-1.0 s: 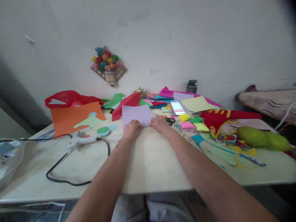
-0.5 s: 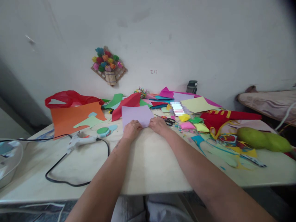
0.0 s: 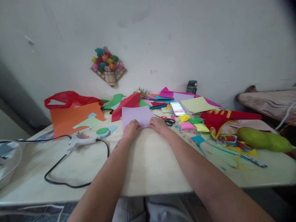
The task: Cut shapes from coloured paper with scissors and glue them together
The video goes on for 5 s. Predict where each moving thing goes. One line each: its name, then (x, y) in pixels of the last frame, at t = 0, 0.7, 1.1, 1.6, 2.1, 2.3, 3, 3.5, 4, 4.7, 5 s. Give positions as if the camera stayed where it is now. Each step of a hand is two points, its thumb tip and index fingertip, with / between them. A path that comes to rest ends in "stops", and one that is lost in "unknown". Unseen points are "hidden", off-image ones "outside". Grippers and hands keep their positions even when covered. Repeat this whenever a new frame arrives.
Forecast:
left hand: (141, 128)/(141, 128) (140, 126)/(139, 128) (140, 127)/(138, 127) (144, 126)/(146, 128) (147, 132)/(148, 135) (150, 132)/(151, 132) (153, 133)/(153, 131) (153, 132)/(154, 129) (153, 133)/(153, 133) (150, 133)/(147, 131) (150, 133)/(148, 134)
right hand: (148, 126)/(150, 126) (148, 125)/(151, 126) (148, 126)/(151, 126) (148, 126)/(151, 126) (153, 125)/(155, 126) (152, 125)/(155, 127) (158, 126)/(160, 127) (158, 128)/(161, 128) (152, 121)/(151, 122) (152, 126)/(149, 126) (151, 127)/(149, 125)

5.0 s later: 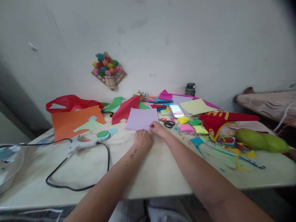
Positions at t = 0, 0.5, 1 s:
left hand: (150, 135)/(148, 136) (150, 133)/(148, 133) (150, 134)/(147, 130)
right hand: (151, 130)/(149, 128) (150, 127)/(149, 127) (139, 121)/(139, 121)

